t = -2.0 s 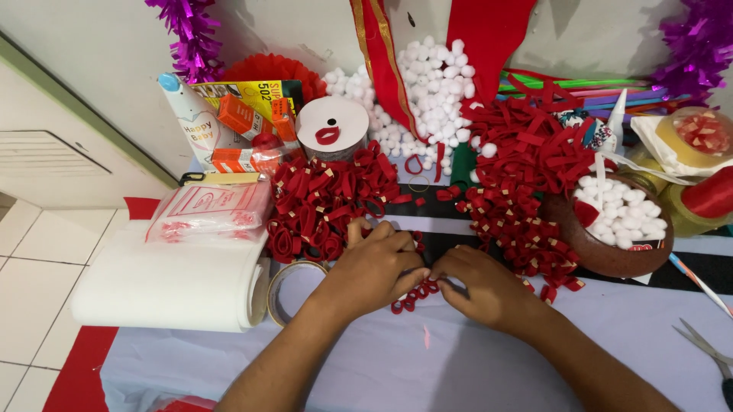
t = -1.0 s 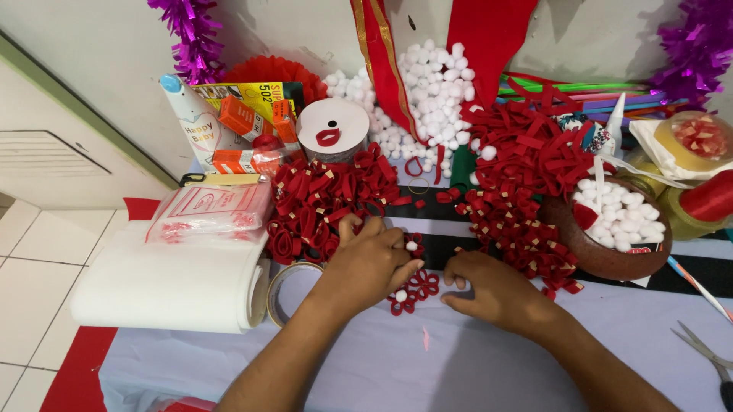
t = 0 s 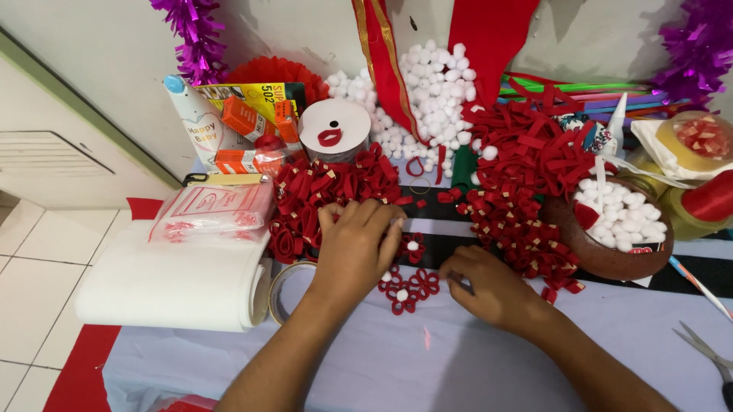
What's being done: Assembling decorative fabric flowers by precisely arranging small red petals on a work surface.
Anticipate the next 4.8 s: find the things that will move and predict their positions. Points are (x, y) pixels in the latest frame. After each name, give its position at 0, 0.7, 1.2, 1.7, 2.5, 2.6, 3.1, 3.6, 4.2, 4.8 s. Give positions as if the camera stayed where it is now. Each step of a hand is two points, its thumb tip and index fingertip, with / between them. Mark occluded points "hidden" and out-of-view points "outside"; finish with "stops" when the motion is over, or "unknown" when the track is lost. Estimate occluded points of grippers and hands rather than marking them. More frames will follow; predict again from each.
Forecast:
small white pom-pom: hidden hidden hidden (425, 249) (448, 261) (450, 259) (448, 247) (424, 279) (420, 285) (420, 284)
left hand: (401, 225)/(400, 217) (367, 237)/(368, 229) (308, 270)/(310, 261) (348, 244)/(347, 238) (409, 247)/(408, 241) (411, 245)/(409, 237) (409, 243)/(411, 231) (412, 249)/(405, 254) stops
right hand: (448, 281)/(444, 281) (494, 221)/(491, 218) (498, 225)/(519, 214) (427, 261)/(419, 242) (449, 265)/(443, 258) (449, 264)/(446, 258) (449, 253)/(444, 241) (424, 286)/(417, 274) (419, 292)/(416, 282) (421, 289)/(415, 283)

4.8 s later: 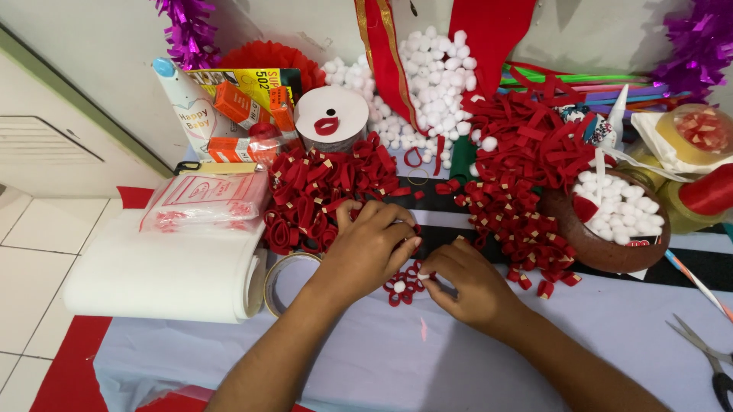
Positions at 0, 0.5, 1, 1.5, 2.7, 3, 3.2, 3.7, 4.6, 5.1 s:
red fabric loop petal: hidden hidden hidden (460, 239) (453, 246) (453, 246) (450, 245) (451, 248) (439, 248) (438, 251)
left hand: (416, 240)/(410, 240) (418, 240)/(410, 237) (412, 232)/(406, 228) (382, 200)/(391, 191) (413, 236)/(416, 232) stops
right hand: (423, 280)/(418, 274) (426, 281)/(421, 277) (453, 262)/(429, 265) (473, 239)/(460, 232) (477, 230)/(468, 227) (463, 246)/(464, 235) (457, 251)/(458, 243) (469, 236)/(466, 231) (447, 250)/(444, 252) (436, 253)/(440, 250)

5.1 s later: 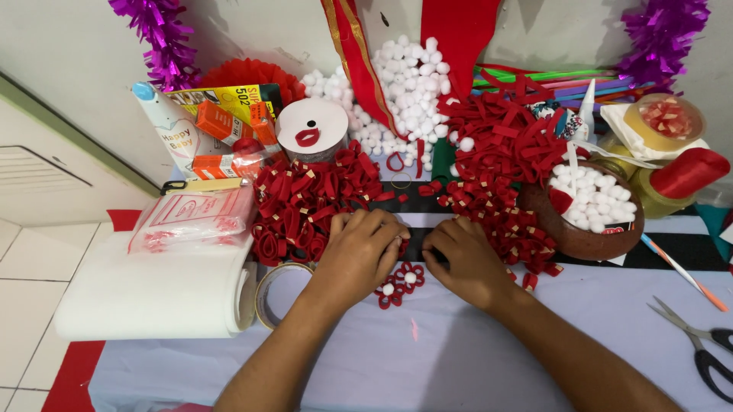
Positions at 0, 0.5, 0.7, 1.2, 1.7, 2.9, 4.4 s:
left hand: (398, 242)/(401, 236) (398, 242)/(401, 237) (398, 243)/(400, 239) (398, 243)/(402, 238) (400, 243)/(402, 235) (426, 261)/(417, 255) (417, 254)/(410, 259)
right hand: (423, 254)/(427, 251) (423, 259)/(419, 251) (435, 253)/(427, 242) (471, 232)/(470, 229) (454, 250)/(448, 252) (440, 251)/(426, 249) (430, 253)/(424, 250)

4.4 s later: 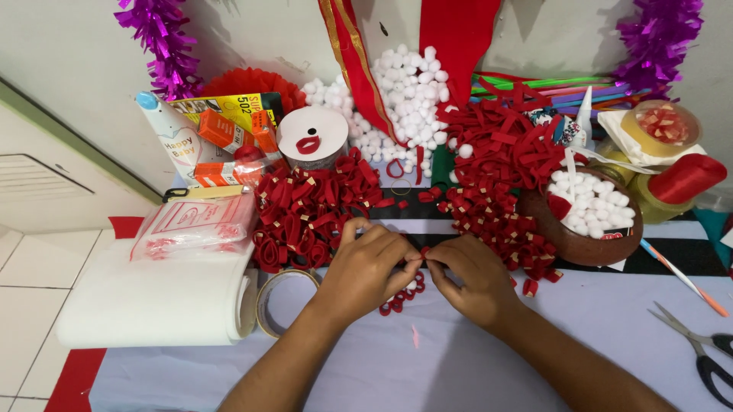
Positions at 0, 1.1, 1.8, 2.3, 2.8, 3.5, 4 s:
left hand: (418, 259)/(410, 264) (410, 247)/(404, 245) (409, 248)/(405, 245) (402, 243)/(406, 234) (407, 246)/(403, 242) stops
right hand: (431, 258)/(424, 255) (427, 258)/(426, 254) (446, 252)/(435, 243) (470, 230)/(471, 223) (465, 239)/(466, 234) (478, 236)/(473, 231) (476, 233)/(481, 223)

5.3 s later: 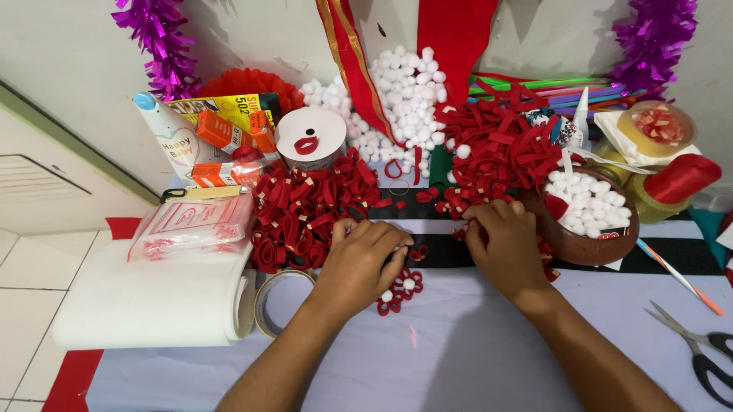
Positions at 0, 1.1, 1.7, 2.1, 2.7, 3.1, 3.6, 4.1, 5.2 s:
red fabric loop petal: hidden hidden hidden (458, 232) (457, 289) (455, 284) (435, 249) (430, 256) (430, 255)
left hand: (407, 252)/(404, 247) (405, 252)/(404, 247) (405, 252)/(404, 246) (406, 253)/(406, 247) (406, 253)/(405, 246) (408, 253)/(406, 247) (428, 271)/(422, 260) (424, 264)/(415, 259) (420, 255)/(409, 260)
right hand: (474, 222)/(467, 219) (473, 227)/(462, 224) (467, 234)/(457, 228) (465, 228)/(451, 217) (449, 258)/(449, 256) (453, 286)/(452, 278) (439, 254)/(426, 250) (430, 257)/(421, 256) (437, 268)/(425, 244)

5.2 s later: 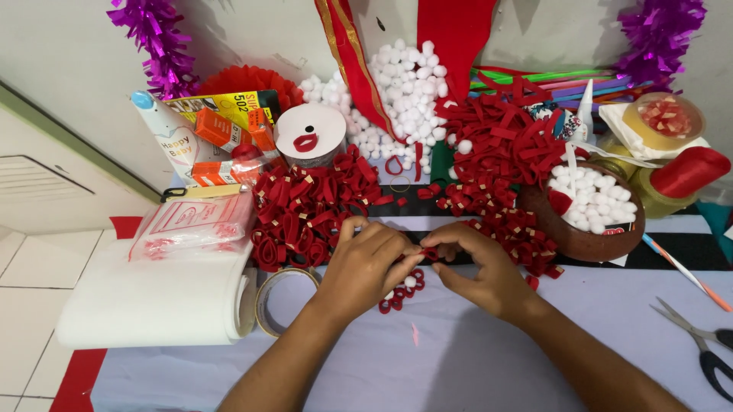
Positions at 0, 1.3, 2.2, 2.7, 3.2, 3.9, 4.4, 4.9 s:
left hand: (420, 253)/(409, 259) (423, 253)/(412, 254) (420, 250)/(413, 249) (418, 246)/(412, 245) (420, 250)/(415, 245) (416, 261)/(408, 259) (415, 257)/(409, 253) (406, 252)/(410, 246)
right hand: (438, 265)/(426, 242) (434, 256)/(428, 252) (443, 256)/(437, 235) (439, 260)/(434, 236) (440, 247)/(433, 242) (435, 261)/(435, 257) (444, 256)/(438, 252) (505, 211)/(492, 216)

